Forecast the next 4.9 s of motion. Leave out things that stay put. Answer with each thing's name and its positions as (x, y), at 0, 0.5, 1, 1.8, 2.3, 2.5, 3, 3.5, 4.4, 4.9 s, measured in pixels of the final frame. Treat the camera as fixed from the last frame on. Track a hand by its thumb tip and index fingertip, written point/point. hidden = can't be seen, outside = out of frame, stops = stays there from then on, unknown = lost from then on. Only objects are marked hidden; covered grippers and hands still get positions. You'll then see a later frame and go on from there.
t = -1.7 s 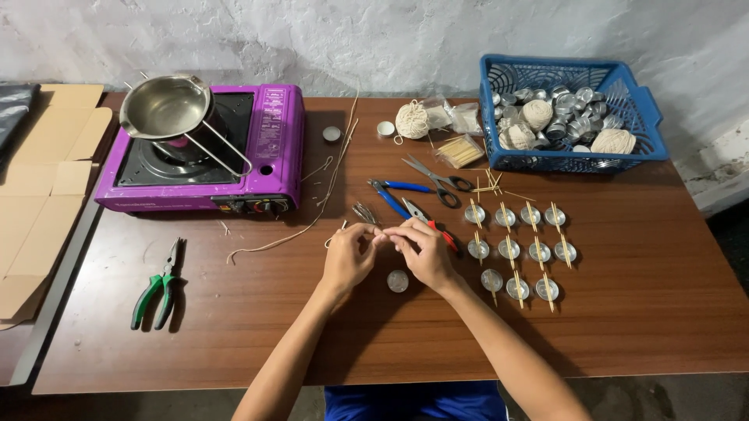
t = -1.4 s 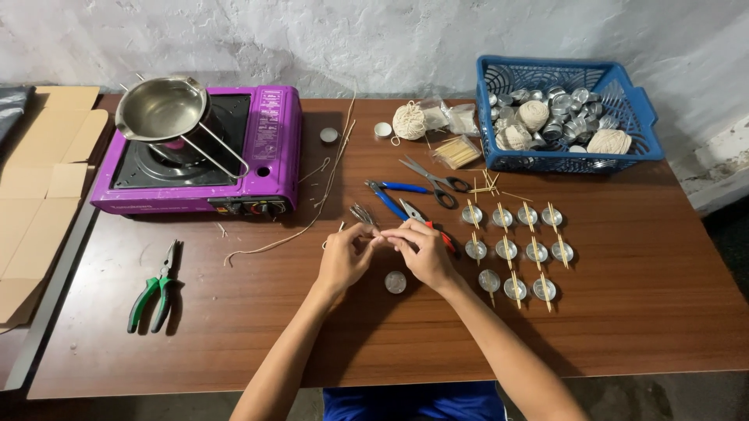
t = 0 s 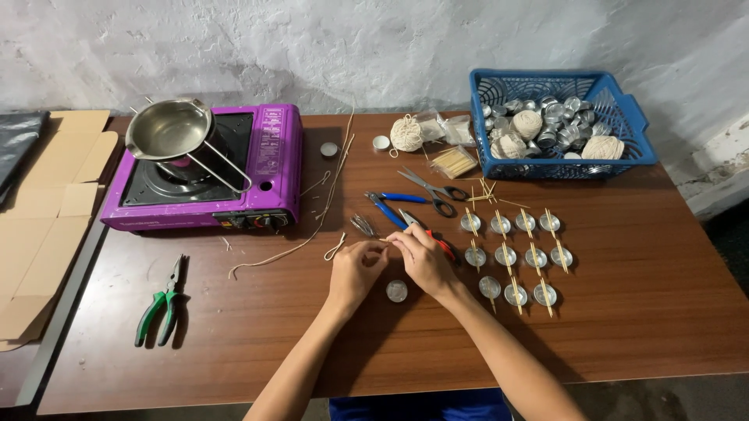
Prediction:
left hand: (391, 253)/(389, 247) (385, 249)/(382, 244) (378, 251)/(371, 237) (380, 259)/(367, 238) (384, 256)/(369, 243) (381, 256)/(366, 241) (383, 252)/(376, 237) (383, 251)/(373, 238) (382, 251)/(366, 236) (381, 243)/(377, 234)
right hand: (392, 242)/(390, 240) (392, 246)/(389, 245) (382, 255)/(379, 251) (380, 255)/(378, 246) (384, 254)/(383, 256) (386, 251)/(383, 255) (387, 249)/(385, 252) (391, 249)/(387, 253) (387, 250)/(385, 247) (384, 246)/(384, 238)

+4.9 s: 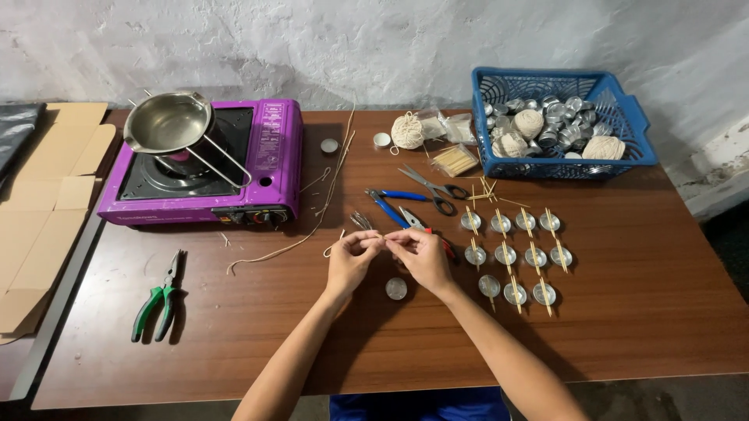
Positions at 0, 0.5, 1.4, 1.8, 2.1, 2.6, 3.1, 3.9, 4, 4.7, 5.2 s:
red and black long-nose pliers: (426, 232) (424, 236) (412, 260) (408, 260) stops
left hand: (383, 241)/(379, 232) (369, 229)/(370, 221) (379, 242)/(372, 226) (382, 243)/(373, 225) (383, 241)/(374, 224) (381, 236)/(382, 235) (381, 237)/(382, 233) (376, 238)/(382, 237) (376, 238)/(382, 237) (383, 238)/(383, 233) (373, 236)/(375, 233)
right hand: (386, 244)/(387, 236) (425, 261)/(437, 244) (415, 269)/(423, 287) (408, 273)/(416, 280) (409, 273)/(416, 277) (405, 272)/(412, 275) (403, 274)/(414, 280) (405, 273)/(415, 284) (405, 273)/(413, 283) (404, 272)/(417, 279) (405, 273)/(413, 285)

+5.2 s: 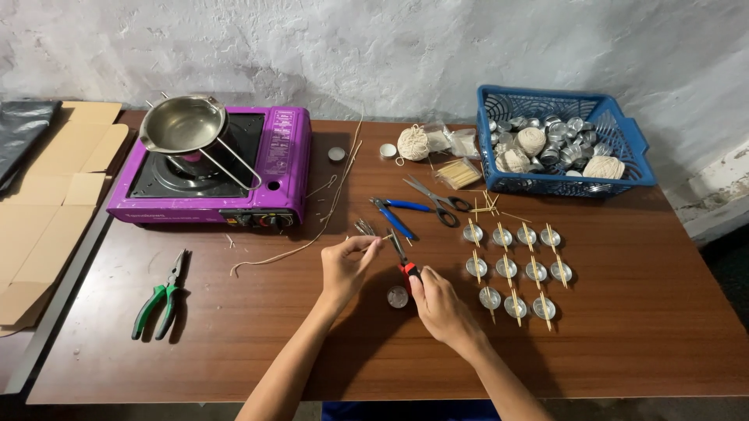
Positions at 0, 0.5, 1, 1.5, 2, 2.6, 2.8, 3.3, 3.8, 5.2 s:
wooden stick wick holder: (383, 240) (384, 236) (384, 237) (384, 237) (383, 237) (378, 234) (379, 235) (378, 236) (392, 254) (399, 244)
left hand: (380, 242)/(382, 239) (382, 239)/(383, 235) (381, 239)/(383, 237) (380, 238)/(381, 236) (379, 239)/(381, 236) (372, 236)/(376, 229) (376, 238)/(379, 231) (374, 236)/(370, 229) (393, 261)/(388, 242) (390, 254)/(383, 233)
right hand: (410, 280)/(417, 293) (406, 279)/(418, 289) (405, 277)/(417, 283) (406, 277)/(416, 283) (407, 276)/(415, 281) (413, 279)/(427, 282) (422, 286)/(437, 291) (414, 287)/(431, 287) (400, 258)/(397, 253) (413, 237)/(413, 231)

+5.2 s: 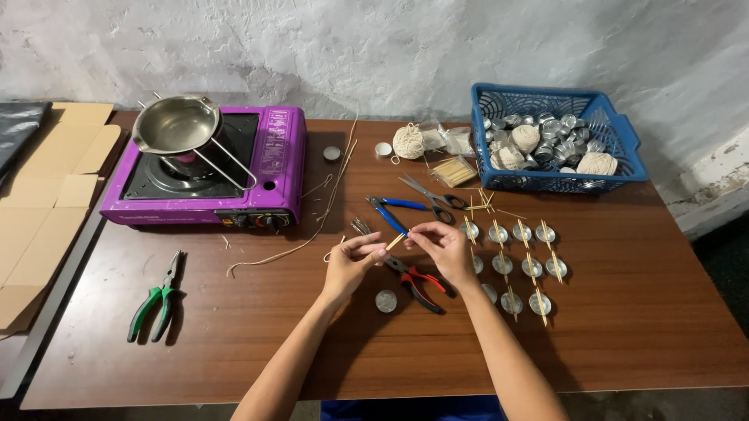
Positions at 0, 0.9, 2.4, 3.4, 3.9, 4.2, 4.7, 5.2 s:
wooden stick wick holder: (394, 242) (398, 251) (391, 256) (390, 256) (386, 255) (387, 257) (385, 257) (393, 277)
left hand: (386, 253)/(378, 232) (391, 260)/(386, 240) (392, 263)/(386, 248) (388, 255)/(374, 247) (382, 252)/(381, 250) (378, 251)/(379, 255) (374, 251)/(375, 255) (386, 276)/(382, 271)
right hand: (408, 235)/(408, 229) (402, 250)/(398, 242) (398, 256)/(394, 256) (393, 253)/(396, 254) (392, 253)/(389, 256) (389, 252)/(387, 257) (391, 254)/(389, 257) (404, 283)/(398, 279)

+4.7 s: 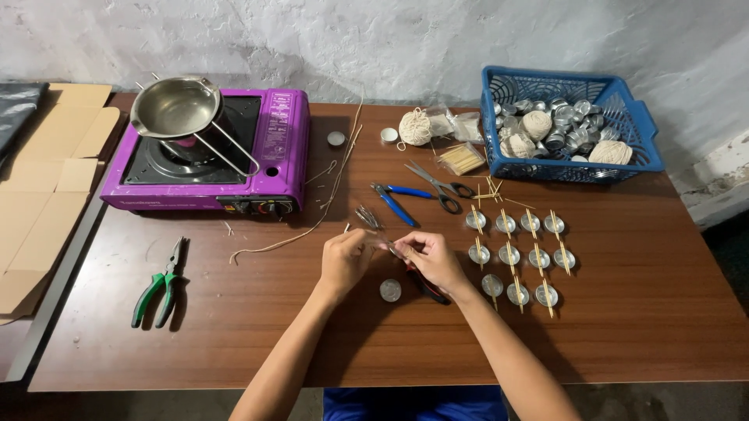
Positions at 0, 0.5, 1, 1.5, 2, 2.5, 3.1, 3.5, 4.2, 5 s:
aluminium tealight cup: (391, 290) (391, 290) (391, 290) (391, 290) (391, 290) (392, 295) (440, 272) (568, 275) (586, 296) (584, 299)
wooden stick wick holder: (391, 247) (399, 267) (393, 292) (392, 293) (392, 295) (392, 295) (440, 273) (568, 275) (585, 296) (583, 299)
left hand: (379, 240)/(381, 245) (391, 266)/(387, 261) (391, 313)/(387, 313) (389, 306)/(385, 320) (404, 325)/(378, 316) (382, 306)/(378, 287) (403, 290)/(391, 275) (433, 267)/(427, 256) (447, 286)/(438, 283) (443, 299)/(434, 285)
right hand: (397, 243)/(394, 247) (409, 273)/(404, 269) (403, 286)/(397, 286) (398, 283)/(392, 283) (408, 276)/(394, 277) (404, 309)/(399, 287) (449, 287)/(446, 266) (574, 294)/(577, 272) (594, 310)/(586, 291) (597, 320)/(589, 290)

